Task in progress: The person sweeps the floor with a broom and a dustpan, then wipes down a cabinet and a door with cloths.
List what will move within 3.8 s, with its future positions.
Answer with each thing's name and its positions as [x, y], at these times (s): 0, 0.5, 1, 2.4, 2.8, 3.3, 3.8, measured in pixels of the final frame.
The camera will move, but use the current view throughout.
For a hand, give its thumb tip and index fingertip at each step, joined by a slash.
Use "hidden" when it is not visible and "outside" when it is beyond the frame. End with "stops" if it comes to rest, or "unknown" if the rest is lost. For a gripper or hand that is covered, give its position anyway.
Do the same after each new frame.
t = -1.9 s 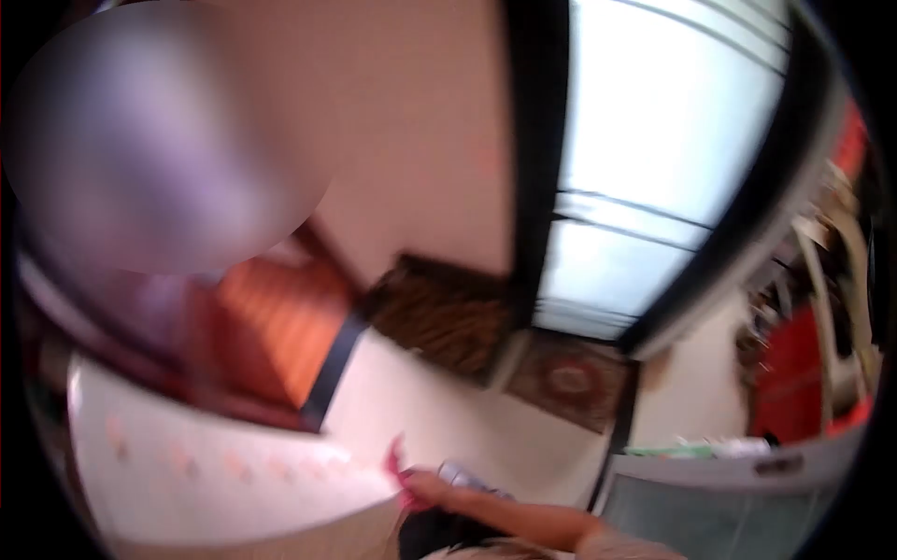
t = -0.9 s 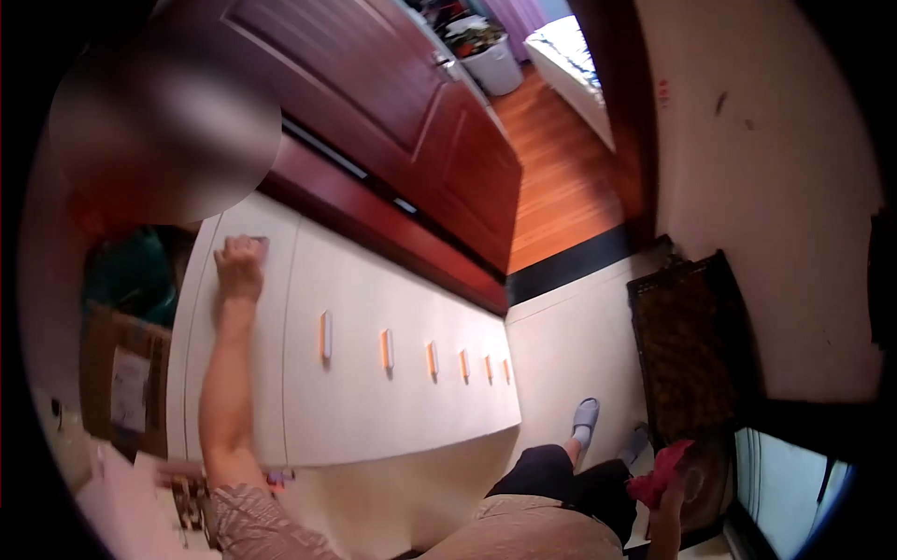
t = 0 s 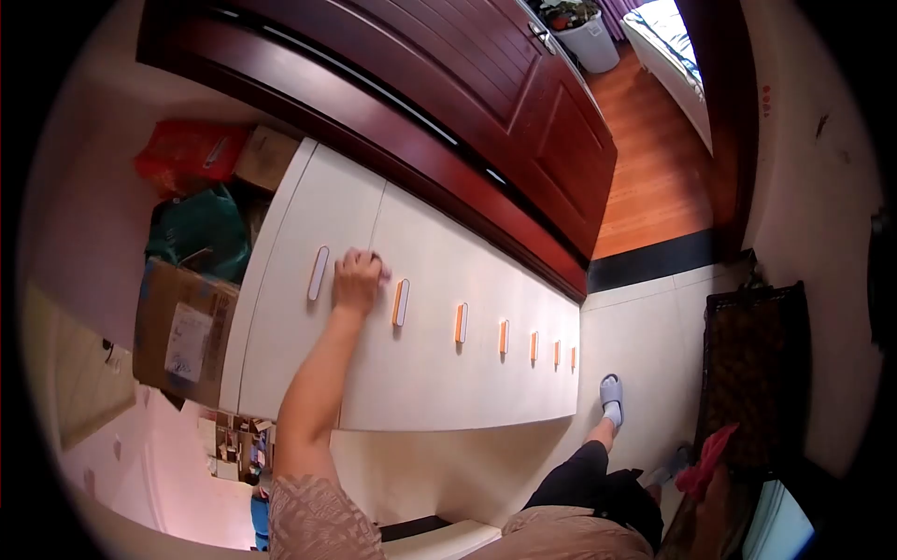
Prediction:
light pink cloth: [376, 270] [456, 302] [507, 321] [465, 286] [501, 367] [529, 305] [545, 389]
bright pink cloth: [704, 463] [645, 412] [650, 402] [658, 385] [652, 389] [622, 406] [637, 411]
left hand: [377, 272]/[375, 271] [475, 251]/[473, 248] [509, 329]/[509, 324] [451, 300]/[464, 284] [488, 371]/[500, 363] [526, 313]/[537, 304] [540, 397]/[547, 394]
right hand: [722, 459]/[707, 456] [655, 410]/[646, 409] [659, 402]/[651, 401] [668, 387]/[659, 387] [659, 389]/[651, 390] [627, 409]/[619, 409] [641, 414]/[634, 414]

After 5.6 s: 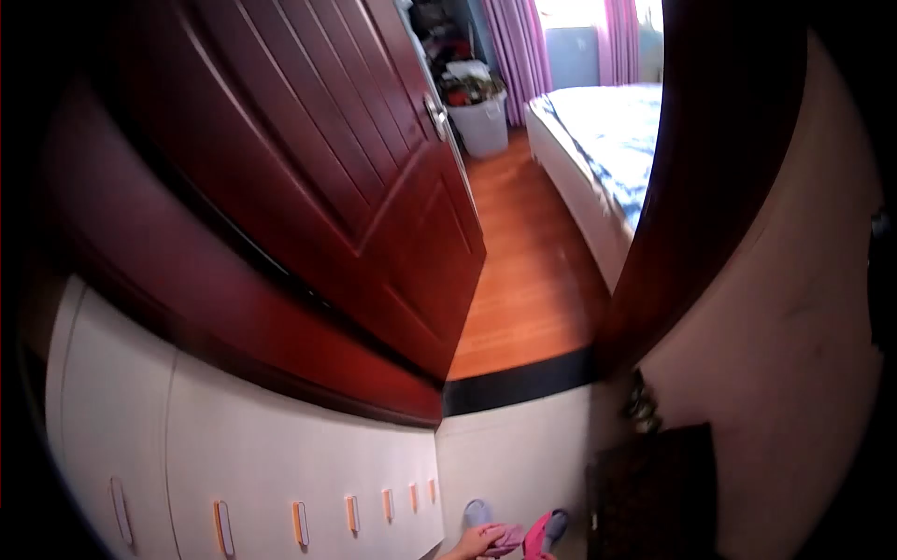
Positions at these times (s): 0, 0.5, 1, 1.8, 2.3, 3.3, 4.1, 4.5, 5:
light pink cloth: [505, 538] [449, 445] [365, 263] [229, 92] outside hidden outside [308, 25] [278, 49]
bright pink cloth: [538, 538] [534, 470] [520, 348] [314, 103] outside outside outside [348, 38] outside

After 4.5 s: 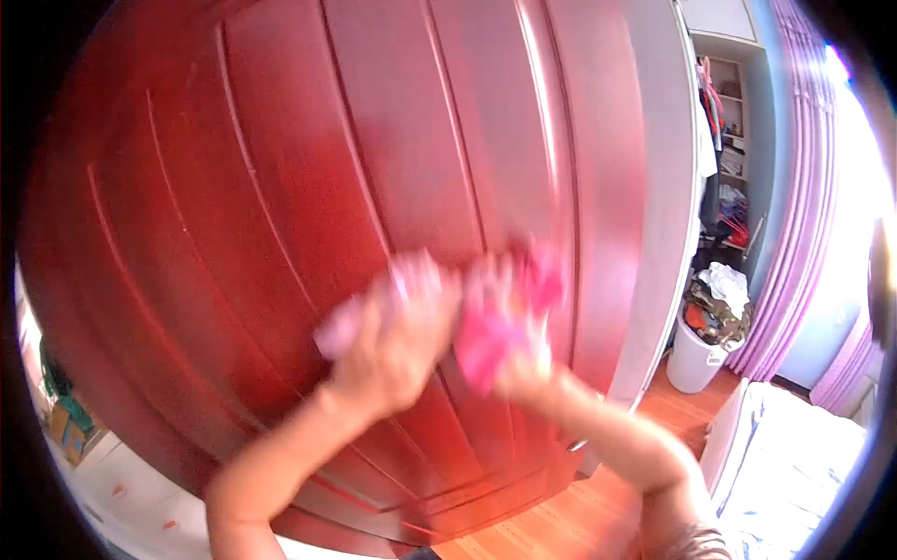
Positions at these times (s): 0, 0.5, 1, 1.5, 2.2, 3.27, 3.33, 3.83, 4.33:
light pink cloth: [381, 301] [292, 350] [232, 383] [152, 359] [215, 414] hidden hidden [276, 440] [98, 328]
bright pink cloth: [507, 316] [529, 71] [527, 440] [570, 412] [394, 488] [419, 263] [395, 212] [405, 437] [203, 323]
left hand: [429, 334]/[445, 291] [128, 168]/[130, 134] [244, 397]/[225, 370] [165, 370]/[154, 343] [228, 425]/[228, 403] [154, 278]/[140, 234] [157, 269]/[141, 226] [294, 446]/[306, 430] [169, 338]/[166, 300]
right hand: [470, 338]/[467, 280] [551, 42]/[568, 10] [531, 416]/[535, 424] [575, 404]/[590, 394] [364, 477]/[381, 466] [359, 264]/[382, 218] [336, 234]/[349, 195] [407, 441]/[381, 426] [217, 345]/[182, 307]

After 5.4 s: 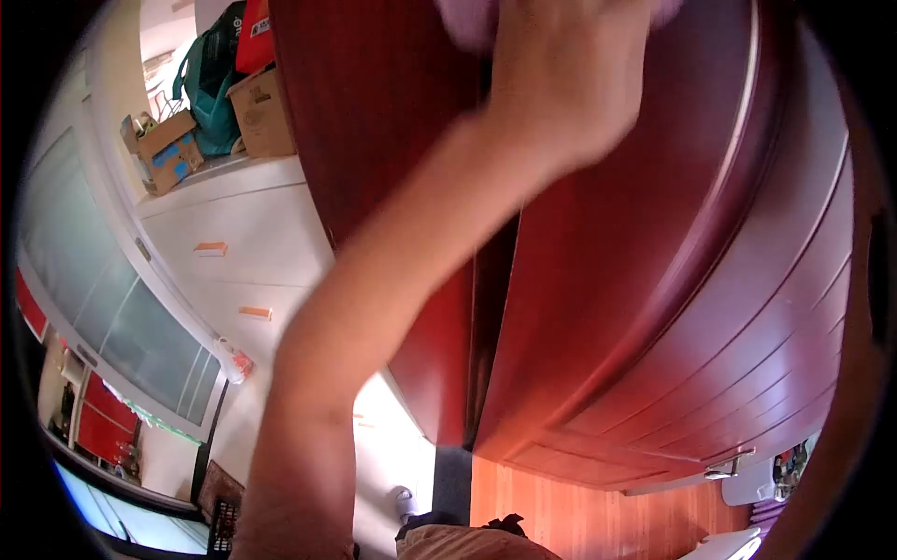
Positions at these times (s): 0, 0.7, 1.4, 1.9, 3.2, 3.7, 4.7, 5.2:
light pink cloth: [484, 17] hidden hidden [422, 259] [687, 130] [694, 138] [676, 98] [657, 162]
bright pink cloth: hidden hidden hidden [803, 189] [527, 429] [594, 428] [673, 448] [724, 385]

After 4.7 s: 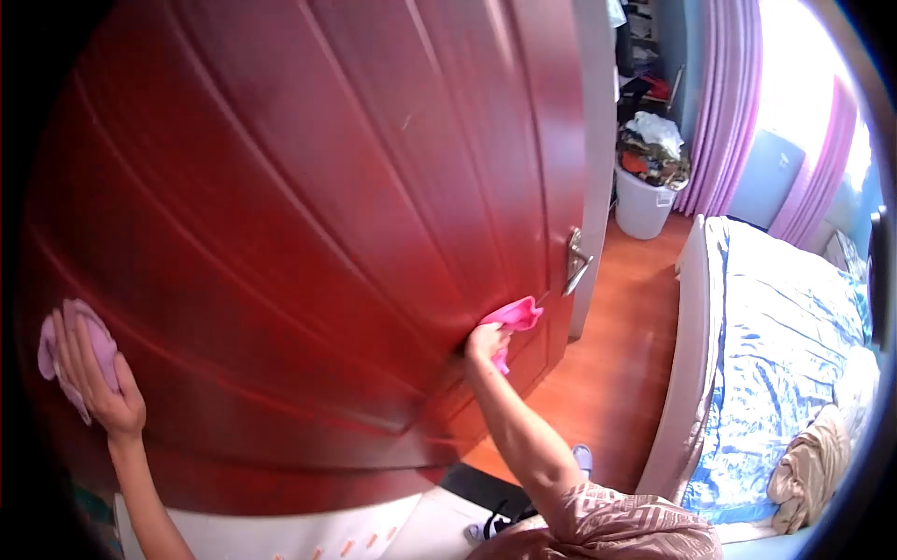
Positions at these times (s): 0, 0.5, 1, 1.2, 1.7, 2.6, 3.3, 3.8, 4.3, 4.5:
light pink cloth: [78, 353] [107, 382] [67, 372] [68, 371] [68, 367] hidden hidden hidden [123, 340] [156, 357]
bright pink cloth: [510, 321] [395, 299] [573, 130] [545, 28] [542, 67] outside hidden outside [581, 85] [590, 110]
left hand: [102, 352]/[74, 313] [140, 382]/[106, 348] [93, 370]/[59, 337] [90, 369]/[60, 337] [96, 363]/[61, 330] unknown
right hand: [502, 316]/[509, 326] [381, 323]/[399, 263] [546, 126]/[556, 109] [538, 33]/[565, 8] [496, 71]/[511, 55] unknown

